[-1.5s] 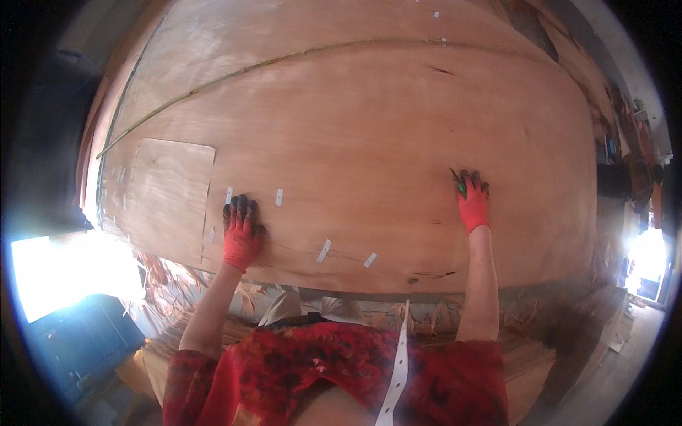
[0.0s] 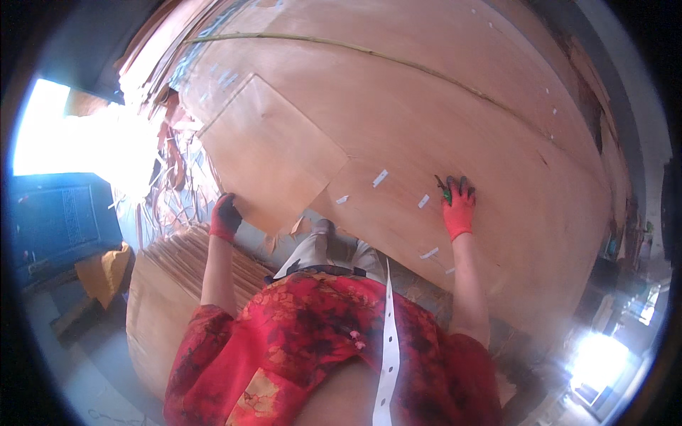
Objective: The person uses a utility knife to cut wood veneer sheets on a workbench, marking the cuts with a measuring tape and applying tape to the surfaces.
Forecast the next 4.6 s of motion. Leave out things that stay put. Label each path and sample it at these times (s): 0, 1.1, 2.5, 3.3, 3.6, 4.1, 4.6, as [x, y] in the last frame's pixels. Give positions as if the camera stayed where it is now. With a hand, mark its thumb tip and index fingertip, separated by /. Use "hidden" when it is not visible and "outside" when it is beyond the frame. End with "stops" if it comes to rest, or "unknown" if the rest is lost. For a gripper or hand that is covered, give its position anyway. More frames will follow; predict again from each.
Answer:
green and yellow utility knife: [447, 194] [387, 225] [535, 241] [187, 97] [164, 107] [183, 112] [177, 120]
rectangular veneer piece: [272, 154] [389, 146] hidden hidden hidden hidden hidden
left hand: [224, 198]/[227, 196] [346, 201]/[353, 192] [304, 219]/[303, 211] [174, 214]/[176, 211] [156, 194]/[160, 192] [169, 149]/[175, 148] [172, 147]/[179, 146]
right hand: [443, 197]/[448, 177] [402, 214]/[395, 207] [544, 231]/[549, 231] [178, 106]/[185, 99] [160, 115]/[162, 112] [183, 115]/[183, 114] [178, 118]/[177, 117]

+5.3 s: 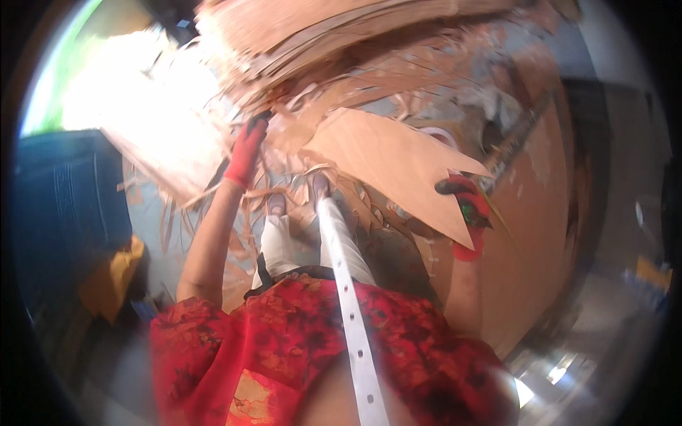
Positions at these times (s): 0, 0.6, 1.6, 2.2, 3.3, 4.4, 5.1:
green and yellow utility knife: [469, 213] [476, 344] [493, 369] [515, 332] [531, 304] [531, 291] [529, 287]
pointed veneer scrap: [392, 165] [468, 295] [486, 338] [498, 321] [523, 292] stops
left hand: [261, 128]/[266, 118] [475, 236]/[472, 236] [500, 311]/[509, 304] [496, 314]/[502, 304] [527, 293]/[533, 284] [528, 285]/[535, 280] [530, 286]/[534, 280]
right hand: [439, 209]/[445, 197] [479, 337]/[482, 330] [494, 367]/[497, 363] [517, 328]/[518, 325] [534, 301]/[533, 297] [531, 293]/[530, 289] [530, 289]/[533, 282]

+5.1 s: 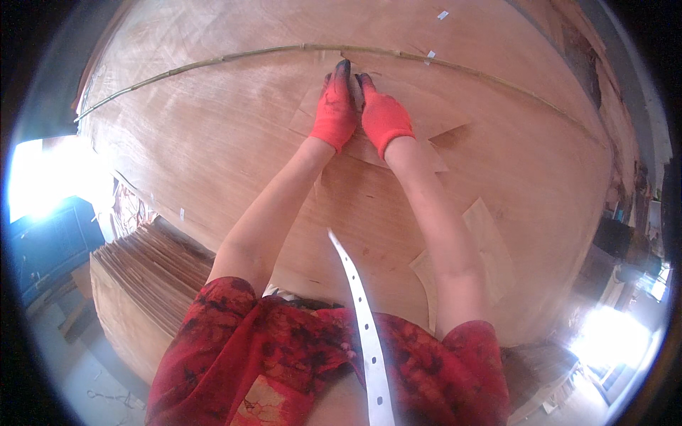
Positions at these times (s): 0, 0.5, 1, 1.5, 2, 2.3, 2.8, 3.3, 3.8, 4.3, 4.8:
green and yellow utility knife: [362, 98] [385, 121] [444, 129] [455, 100] [368, 83] [400, 88] [460, 136] [423, 135] [410, 129] [410, 126] [410, 121]
pointed veneer scrap: [364, 128] [371, 128] [381, 127] [389, 123] [382, 129] [383, 129] [387, 126] [388, 129] [330, 134] [266, 140] [238, 124]
left hand: [354, 91]/[349, 67] [357, 94]/[352, 78] [368, 97]/[349, 77] [375, 98]/[347, 63] [374, 102]/[345, 63] [374, 99]/[353, 66] [372, 97]/[354, 69] [375, 96]/[357, 69] [313, 94]/[303, 66] [296, 90]/[299, 61] [370, 120]/[387, 102]
right hand: [369, 101]/[368, 77] [401, 134]/[387, 111] [453, 138]/[432, 119] [463, 104]/[445, 84] [386, 79]/[359, 79] [420, 88]/[390, 80] [472, 145]/[457, 122] [430, 130]/[425, 119] [418, 130]/[415, 125] [416, 126]/[414, 122] [414, 125]/[414, 117]

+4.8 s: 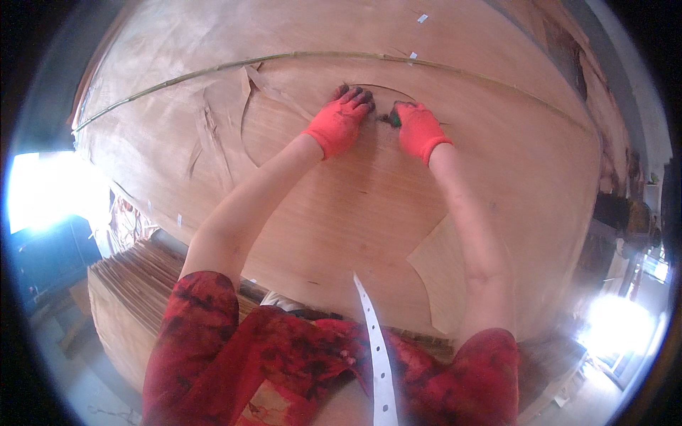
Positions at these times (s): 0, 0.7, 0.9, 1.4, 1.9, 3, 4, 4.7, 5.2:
white perforated tape strip: [378, 349] [378, 349] [382, 389] [350, 221] [398, 199] [369, 160] [364, 123] [366, 122] [343, 119]
left hand: [357, 120]/[373, 102] [359, 131]/[382, 103] [373, 346]/[434, 308] [374, 204]/[384, 194] [412, 200]/[416, 201] [372, 164]/[372, 170] [370, 92]/[377, 102] [373, 108]/[378, 116] [340, 118]/[341, 125]
right hand: [399, 123]/[399, 115] [447, 163]/[458, 145] [446, 176]/[455, 156] [434, 190]/[427, 186] [440, 166]/[444, 156] [431, 141]/[429, 123] [407, 105]/[401, 94] [396, 97]/[381, 84] [386, 98]/[377, 86]

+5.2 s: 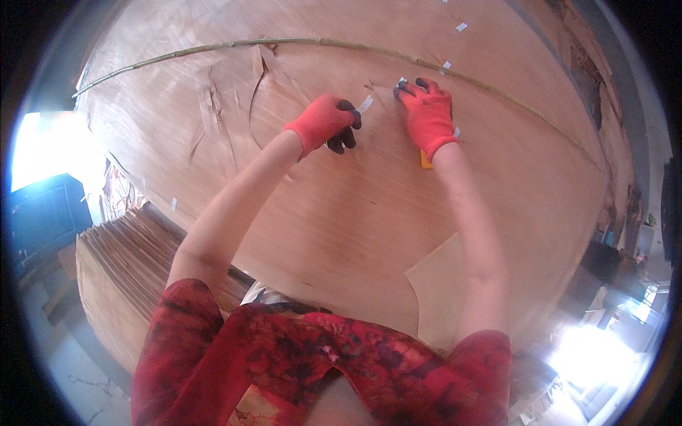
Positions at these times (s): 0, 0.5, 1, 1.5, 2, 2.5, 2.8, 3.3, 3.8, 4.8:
green and yellow utility knife: [425, 159] [425, 159] [425, 159] [425, 159] [425, 159] [425, 159] [425, 159] [425, 159] [470, 161] [453, 164]
white perforated tape strip: [356, 115] [343, 105] [355, 110] [353, 118] [309, 133] [385, 136] [383, 134] [337, 143] [428, 107] [420, 95]
left hand: [358, 119]/[358, 126] [350, 100]/[354, 108] [370, 95]/[374, 101] [363, 103]/[367, 107] [325, 116]/[327, 123] [401, 122]/[400, 129] [397, 121]/[394, 128] [355, 124]/[354, 128] [432, 110]/[431, 114] [421, 101]/[419, 104]
right hand: [408, 103]/[400, 89] [380, 107]/[393, 67] [380, 107]/[391, 63] [383, 107]/[368, 93] [398, 100]/[390, 80] [426, 134]/[442, 105] [409, 136]/[404, 114] [410, 142]/[404, 121] [455, 159]/[472, 136] [447, 118]/[445, 92]

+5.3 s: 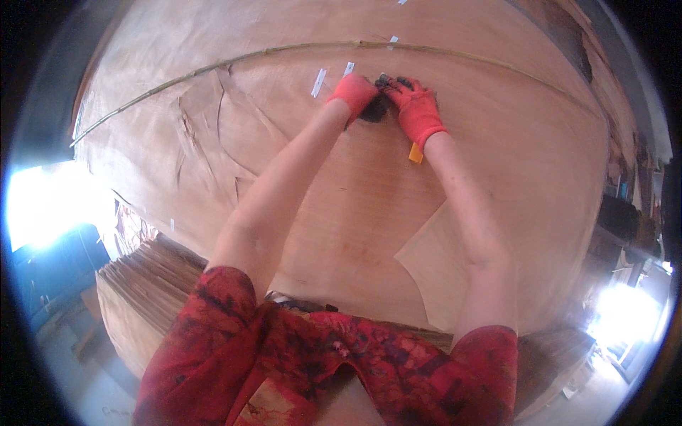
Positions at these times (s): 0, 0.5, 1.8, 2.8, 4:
rectangular veneer piece: [442, 266] [442, 266] [460, 263] [464, 259] [525, 276]
left hand: [377, 92]/[369, 95] [281, 142]/[285, 141] [333, 201]/[337, 181] [326, 189]/[327, 168] [466, 402]/[475, 396]
right hand: [401, 101]/[382, 84] [365, 96]/[346, 68] [518, 257]/[533, 253] [520, 266]/[532, 259] [511, 260]/[517, 249]

